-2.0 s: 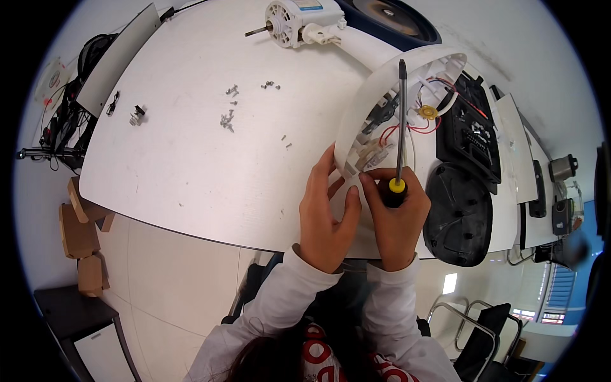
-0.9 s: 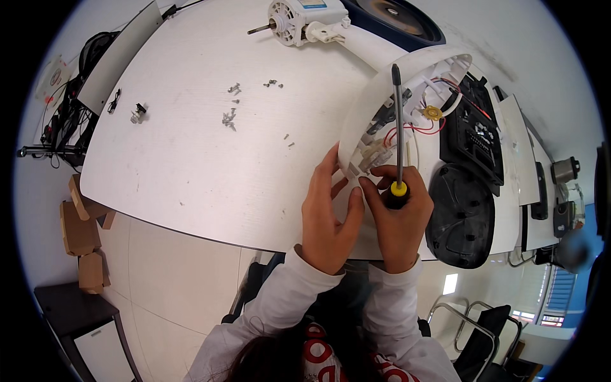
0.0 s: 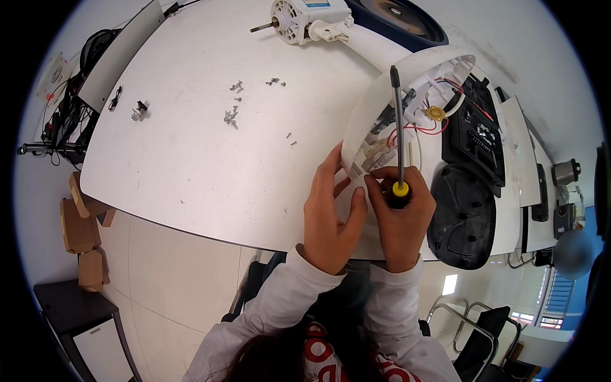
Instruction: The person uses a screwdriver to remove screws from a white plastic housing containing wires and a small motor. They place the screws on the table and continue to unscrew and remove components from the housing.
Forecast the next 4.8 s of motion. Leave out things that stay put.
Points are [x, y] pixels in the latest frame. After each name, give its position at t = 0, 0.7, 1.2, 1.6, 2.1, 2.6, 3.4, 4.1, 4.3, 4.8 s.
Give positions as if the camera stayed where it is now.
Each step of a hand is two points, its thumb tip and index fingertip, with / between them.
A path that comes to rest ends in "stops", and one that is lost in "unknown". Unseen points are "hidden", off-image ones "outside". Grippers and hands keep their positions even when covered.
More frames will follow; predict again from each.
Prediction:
black and yellow screwdriver: [401, 180] [424, 217] [435, 220] [431, 230] [411, 231] [474, 230] [433, 213] [482, 211] [490, 213] [485, 211]
white plastic fan housing with wires: [407, 109] [413, 105] [413, 105] [413, 105] [413, 105] [413, 105] [418, 101] [421, 98] [426, 96] [427, 98]
small metal screw: [367, 175] [381, 200] [304, 161] [302, 146] hidden hidden hidden [295, 145] stops
left hand: [358, 190]/[340, 145] [375, 207]/[369, 195] [296, 166]/[289, 167] [295, 151]/[290, 150] [288, 145]/[283, 143] [303, 148]/[304, 100] [398, 105]/[384, 71] [403, 108]/[389, 76] [404, 109]/[391, 77] [392, 110]/[367, 64]
right hand: [369, 181]/[380, 176] [380, 209]/[388, 204] [391, 215]/[402, 203] [400, 229]/[409, 219] [407, 255]/[417, 212] [480, 249]/[463, 227] [424, 246]/[439, 213] [479, 253]/[496, 208] [489, 256]/[504, 207] [501, 266]/[496, 215]

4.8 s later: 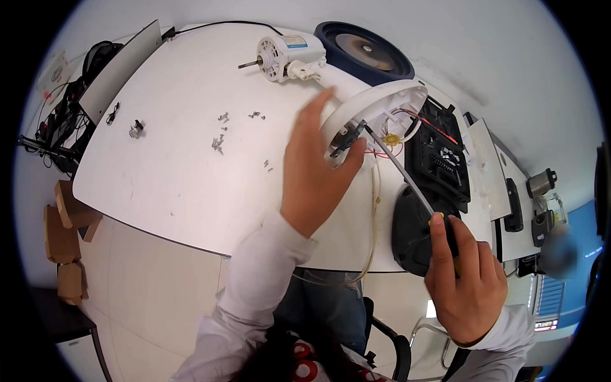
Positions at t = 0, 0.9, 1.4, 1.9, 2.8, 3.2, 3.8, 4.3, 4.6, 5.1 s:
left hand: [349, 139]/[330, 103] [446, 206]/[450, 205] [431, 216]/[435, 212] [447, 243]/[440, 223] [443, 240]/[444, 225] [442, 240]/[441, 213] [437, 237]/[430, 208] [433, 234]/[431, 208] [437, 230]/[438, 206] [444, 235]/[449, 214]
right hand: [458, 262]/[442, 216] [479, 291]/[481, 257] [442, 285]/[483, 258] [436, 286]/[468, 272] [443, 288]/[472, 263] [445, 278]/[470, 256] [451, 293]/[475, 259] [454, 296]/[474, 259] [442, 282]/[466, 262] [478, 288]/[489, 256]

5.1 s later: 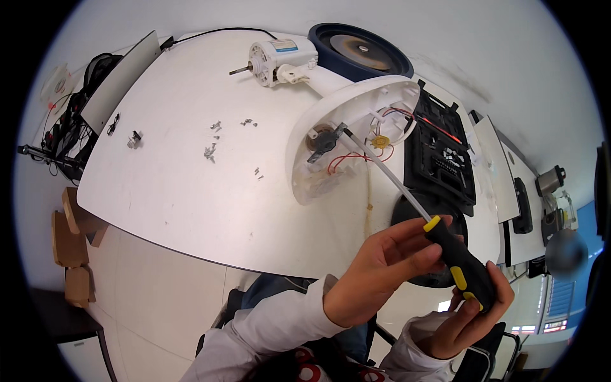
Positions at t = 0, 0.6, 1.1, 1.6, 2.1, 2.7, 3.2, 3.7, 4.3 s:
left hand: [436, 247]/[446, 221] [443, 246]/[449, 227] [448, 254]/[458, 230] [447, 250]/[457, 220] [446, 243]/[460, 217] [441, 230]/[461, 213] [441, 228]/[462, 218] [431, 221]/[458, 211] [336, 149]/[369, 135]
right hand: [475, 304]/[491, 266] [473, 305]/[492, 265] [468, 307]/[496, 264] [457, 311]/[476, 273] [453, 305]/[474, 286] [466, 309]/[500, 264] [433, 301]/[495, 270] [449, 292]/[493, 271] [459, 288]/[503, 269]

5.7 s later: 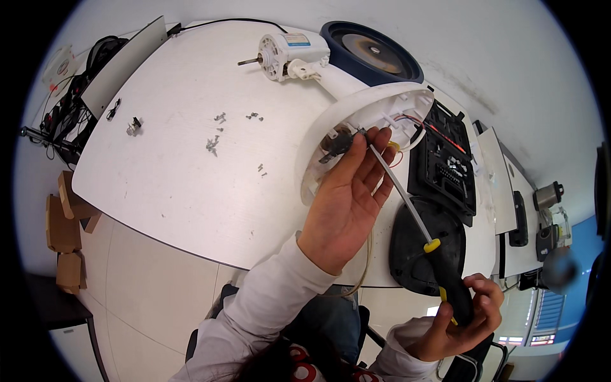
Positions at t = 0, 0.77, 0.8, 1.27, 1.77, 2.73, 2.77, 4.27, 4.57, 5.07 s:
black and yellow screwdriver: [430, 242] [438, 259] [444, 260] [509, 280] [424, 268] [402, 239] [402, 238] [394, 231] [397, 237] [383, 273]
small wide-headed metal screw: [364, 135] [362, 136] [364, 138] [364, 233] [310, 208] [239, 172] stops
left hand: [355, 138]/[372, 134] [357, 143]/[375, 135] [357, 144]/[374, 137] [350, 237]/[360, 220] [216, 180]/[217, 170] [321, 172]/[304, 131] [321, 171]/[305, 132] [322, 166]/[309, 136] [322, 165]/[309, 138] [320, 167]/[310, 141]
right hand: [438, 301]/[483, 295] [453, 310]/[473, 317] [456, 312]/[476, 318] [503, 310]/[512, 296] [456, 296]/[468, 278] [442, 278]/[453, 263] [442, 277]/[453, 262] [431, 268]/[436, 252] [434, 280]/[445, 266] [396, 360]/[431, 329]

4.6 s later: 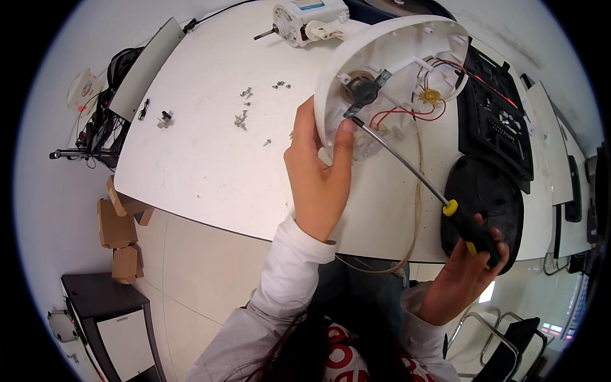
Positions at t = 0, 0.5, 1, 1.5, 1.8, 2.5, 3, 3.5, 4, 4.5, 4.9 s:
black and yellow screwdriver: [448, 204] [428, 248] [436, 246] [442, 240] [438, 237] [447, 221] [452, 222] [456, 223] [459, 220] [450, 240] [443, 244]
left hand: [350, 123]/[332, 94] [347, 124]/[332, 97] [345, 124]/[332, 100] [342, 125]/[331, 104] [344, 124]/[331, 103] stops
right hand: [486, 258]/[500, 241] [429, 357]/[474, 323] [445, 343]/[479, 334] [460, 362]/[512, 326] [460, 333]/[490, 310] [455, 275]/[469, 265] [461, 278]/[494, 260] [463, 279]/[495, 268] [466, 275]/[496, 261] [453, 316]/[499, 313] [459, 346]/[465, 346]

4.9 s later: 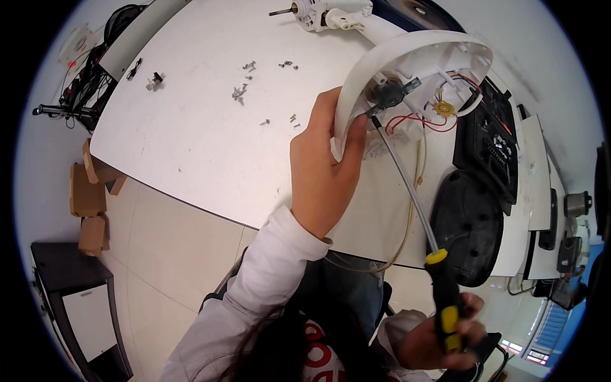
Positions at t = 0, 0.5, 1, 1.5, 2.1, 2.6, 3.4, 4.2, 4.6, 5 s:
black and yellow screwdriver: [434, 251] [446, 240] [447, 241] [448, 241] [446, 236] [420, 239] [441, 244] [456, 233] [455, 232] [450, 244]
white plastic fan housing with wires: [412, 98] [413, 96] [414, 96] [413, 96] [414, 96] [413, 96] [414, 98] [404, 97] stops
right hand: [444, 350]/[450, 350] [476, 332]/[495, 299] [479, 321]/[508, 292] [488, 322]/[509, 277] [466, 295]/[472, 273] [406, 297]/[435, 261] [424, 289]/[448, 271] [459, 277]/[475, 246] [450, 278]/[467, 251] [457, 295]/[460, 245]

